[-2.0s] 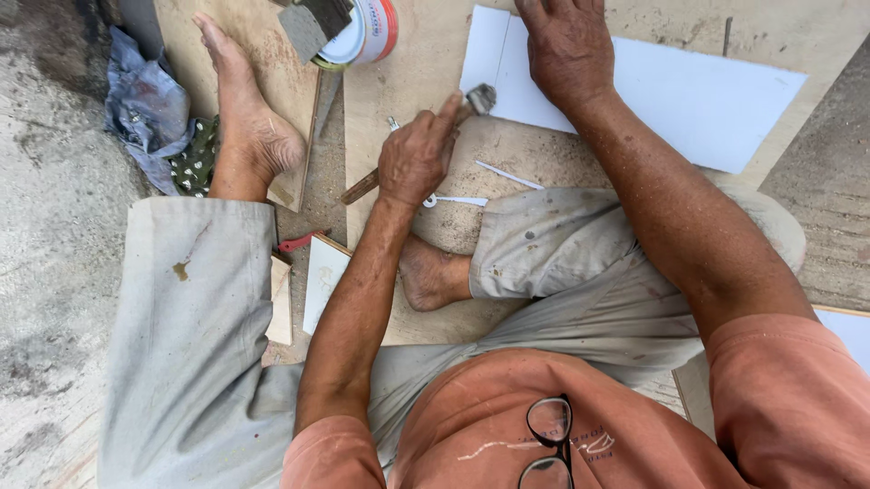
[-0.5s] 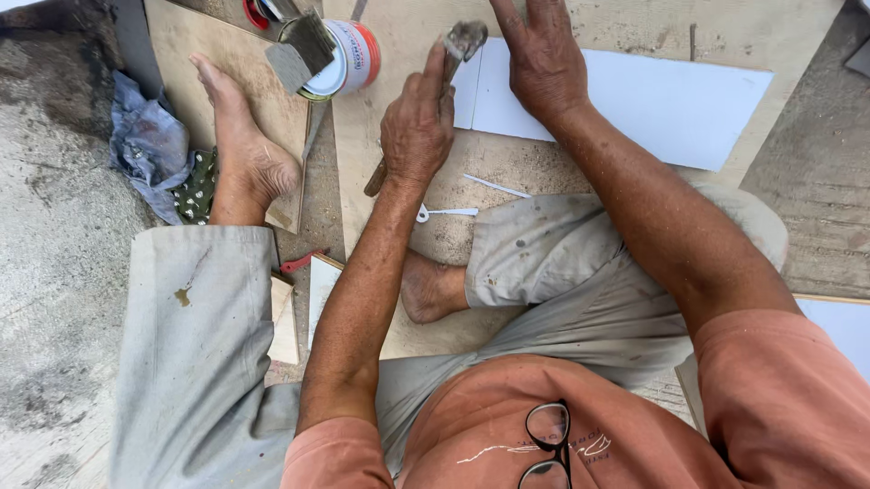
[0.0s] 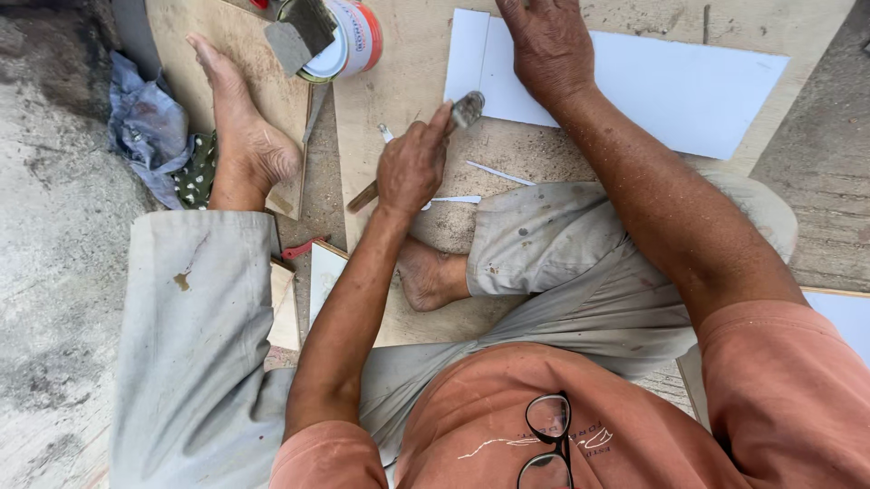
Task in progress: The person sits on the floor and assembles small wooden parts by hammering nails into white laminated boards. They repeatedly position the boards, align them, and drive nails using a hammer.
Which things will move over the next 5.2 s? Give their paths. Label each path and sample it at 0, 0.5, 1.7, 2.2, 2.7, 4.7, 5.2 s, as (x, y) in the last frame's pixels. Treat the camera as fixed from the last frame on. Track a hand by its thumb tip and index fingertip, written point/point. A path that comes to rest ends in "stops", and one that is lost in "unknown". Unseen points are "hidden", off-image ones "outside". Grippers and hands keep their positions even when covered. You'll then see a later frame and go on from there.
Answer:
hammer with wooden handle: (420, 149) (426, 135) (428, 112) (438, 158) (438, 154) (655, 109) (587, 157)
left hand: (458, 120)/(459, 65) (463, 108)/(474, 43) (456, 78)/(457, 14) (464, 127)/(479, 71) (493, 131)/(505, 68) (734, 92)/(815, 26) (649, 142)/(709, 105)

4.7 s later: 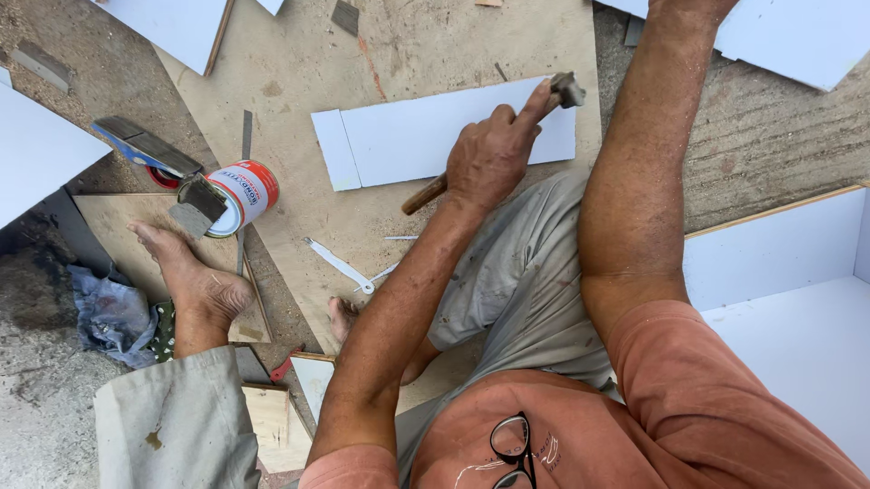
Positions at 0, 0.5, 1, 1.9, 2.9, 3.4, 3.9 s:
hammer with wooden handle: (495, 145) (466, 199) (364, 237) (320, 201) (329, 242) (330, 229) (315, 188)
left hand: (546, 110)/(564, 51) (509, 169)/(530, 128) (404, 198)/(387, 156) (345, 157)/(304, 113) (354, 198)/(317, 161) (360, 183)/(325, 140) (338, 135)/(293, 89)

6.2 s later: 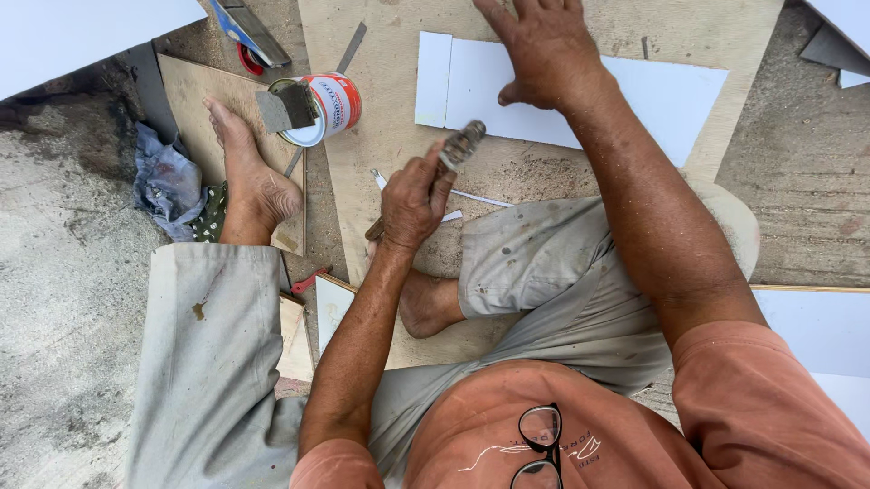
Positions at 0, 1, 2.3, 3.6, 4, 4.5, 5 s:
hammer with wooden handle: (427, 179) (408, 113) (392, 193) (363, 223) stops
left hand: (473, 153)/(458, 106) (446, 66)/(417, 7) (429, 155)/(419, 113) (381, 233)/(381, 219) (335, 222)/(335, 203) (425, 208)/(425, 176) (434, 206)/(439, 183)

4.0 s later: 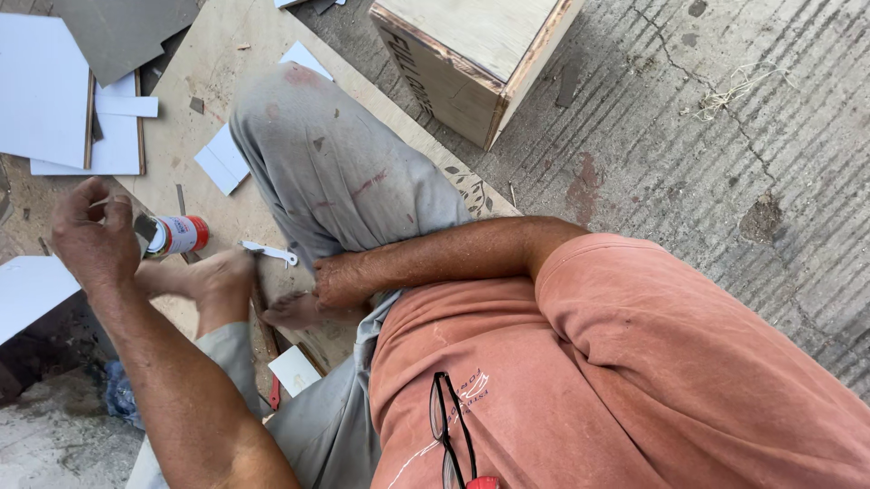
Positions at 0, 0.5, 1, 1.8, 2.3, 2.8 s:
left hand: (122, 202)/(107, 186) (215, 196)/(200, 180) (265, 221)/(256, 207) (283, 232)/(279, 222) stops
right hand: (316, 305)/(292, 309) (352, 318)/(340, 316) (384, 208)/(348, 183) (481, 7)/outside (518, 69)/(550, 46) unknown

